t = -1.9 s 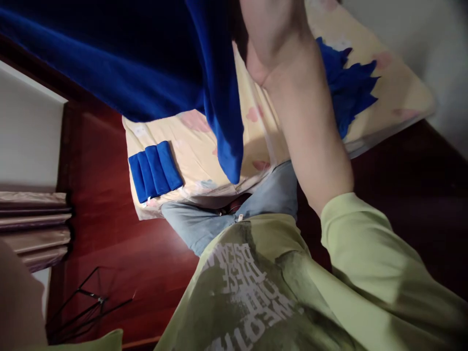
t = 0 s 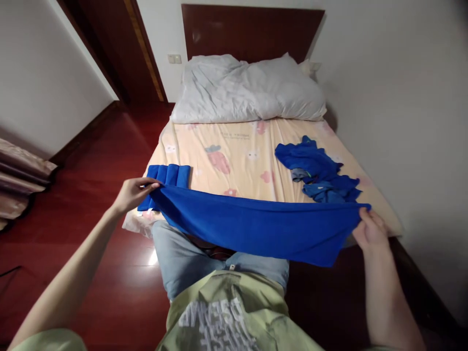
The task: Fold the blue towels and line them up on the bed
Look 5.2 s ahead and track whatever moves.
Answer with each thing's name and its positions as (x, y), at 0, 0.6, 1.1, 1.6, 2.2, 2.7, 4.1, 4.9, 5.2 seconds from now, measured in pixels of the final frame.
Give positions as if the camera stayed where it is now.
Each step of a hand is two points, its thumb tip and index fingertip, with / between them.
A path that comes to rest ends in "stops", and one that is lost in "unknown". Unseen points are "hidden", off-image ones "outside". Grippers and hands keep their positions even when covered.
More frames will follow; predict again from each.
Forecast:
blue towel: (260, 226) (243, 210) (242, 210) (243, 206) (245, 189) (245, 191) (246, 188) (251, 194) (254, 196)
left hand: (161, 184)/(160, 184) (194, 181)/(193, 180) (194, 183)/(194, 182) (195, 182)/(196, 182) (198, 167)/(196, 166) (203, 177)/(200, 170) (196, 210)/(203, 200) (195, 216)/(202, 208) (209, 193)/(206, 186)
right hand: (357, 206)/(356, 210) (314, 198)/(311, 199) (295, 198)/(292, 194) (286, 179)/(288, 177) (296, 172)/(298, 169) (301, 168)/(304, 166) (315, 215)/(304, 209) (315, 217)/(308, 210) (313, 197)/(316, 190)

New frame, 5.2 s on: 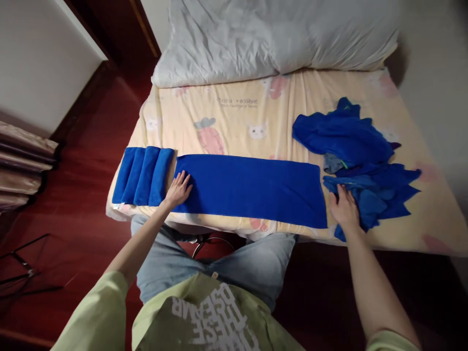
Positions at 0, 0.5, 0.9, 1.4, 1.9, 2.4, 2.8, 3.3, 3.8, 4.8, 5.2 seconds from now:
blue towel: (249, 188) (243, 188) (237, 184) (237, 185) (241, 183) (243, 185) (243, 185) (243, 184) (241, 185) (236, 184) (237, 184)
left hand: (191, 185)/(189, 175) (195, 161)/(187, 151) (213, 169)/(209, 158) (203, 161)/(197, 152) (195, 172)/(191, 162) (187, 194)/(186, 181) (187, 191)/(185, 179) (187, 190)/(185, 178) (188, 193)/(186, 179) (182, 214)/(184, 207) (178, 212)/(182, 209)
right hand: (331, 196)/(337, 185) (333, 188)/(348, 181) (269, 171)/(276, 162) (297, 162)/(309, 155) (298, 183)/(304, 173) (307, 203)/(313, 190) unknown

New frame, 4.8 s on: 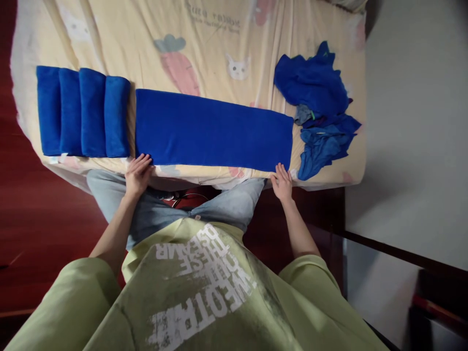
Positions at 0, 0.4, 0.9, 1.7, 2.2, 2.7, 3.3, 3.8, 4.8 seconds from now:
blue towel: (214, 132) (215, 132) (215, 133) (215, 134) (216, 134) (218, 134) (224, 134) stops
left hand: (153, 167)/(154, 159) (148, 165)/(152, 162) (146, 165)/(150, 165) (147, 170)/(152, 163) (149, 175)/(150, 161) (149, 175)/(151, 163) (195, 146)/(199, 144) (223, 107)/(221, 102) (224, 104)/(221, 105)
right hand: (272, 176)/(275, 166) (271, 173)/(267, 167) (273, 174)/(268, 171) (250, 178)/(256, 170) (221, 164)/(221, 167) (223, 165)/(220, 173) stops

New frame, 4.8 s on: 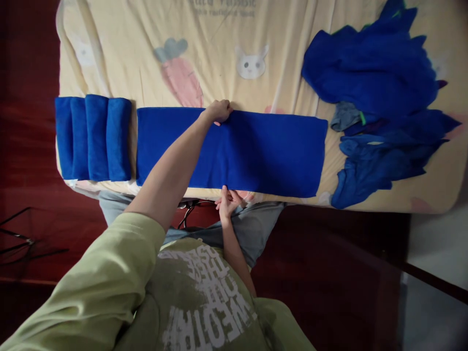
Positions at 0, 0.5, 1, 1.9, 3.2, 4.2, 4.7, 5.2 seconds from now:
blue towel: (230, 151) (229, 150) (229, 149) (202, 173) hidden hidden outside hidden
left hand: (232, 112)/(229, 113) (232, 102)/(231, 103) (234, 97)/(234, 96) outside unknown
right hand: (224, 186)/(221, 195) (225, 190)/(221, 199) (228, 192)/(224, 198) (295, 218)/(289, 201) unknown

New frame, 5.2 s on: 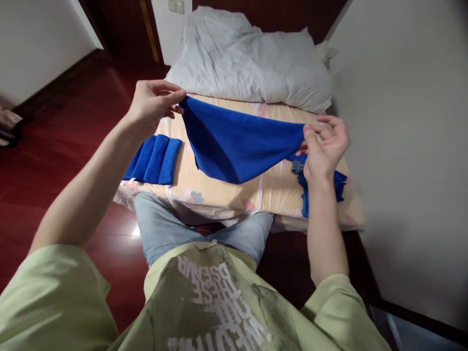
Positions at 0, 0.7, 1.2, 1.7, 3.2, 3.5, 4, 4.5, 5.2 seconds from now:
blue towel: (236, 138) (238, 115) (223, 165) (221, 177) (221, 178) (221, 178) (219, 179) (220, 182) (220, 184)
left hand: (187, 94)/(184, 96) (203, 71)/(199, 71) (197, 182)/(193, 181) (192, 200)/(190, 201) (208, 183)/(211, 177) (206, 184)/(209, 180) (190, 201)/(188, 198) (191, 203)/(189, 201) (192, 208)/(190, 210)
right hand: (306, 123)/(318, 122) (299, 99)/(306, 101) (253, 187)/(256, 188) (245, 204)/(246, 206) (246, 165)/(245, 159) (247, 189)/(245, 189) (240, 208)/(240, 210) unknown

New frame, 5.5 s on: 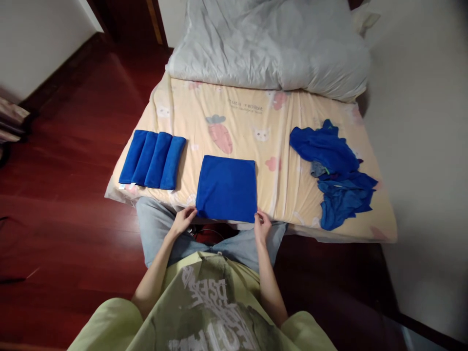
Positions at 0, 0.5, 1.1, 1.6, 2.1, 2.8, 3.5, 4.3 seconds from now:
blue towel: (227, 188) (228, 187) (229, 186) (231, 174) (231, 165) (232, 167) (233, 162) (233, 166)
left hand: (197, 209)/(197, 211) (208, 160)/(206, 162) (208, 157)/(207, 155) (212, 142)/(212, 141) (221, 138)/(223, 131) (228, 144)/(224, 134) (231, 180)/(233, 169) (204, 192)/(210, 183)
right hand: (257, 212)/(254, 213) (250, 169)/(253, 170) (253, 162)/(253, 160) (258, 150)/(258, 153) (252, 142)/(253, 139) (248, 146)/(252, 141) (237, 175)/(238, 163) (252, 203)/(246, 195)

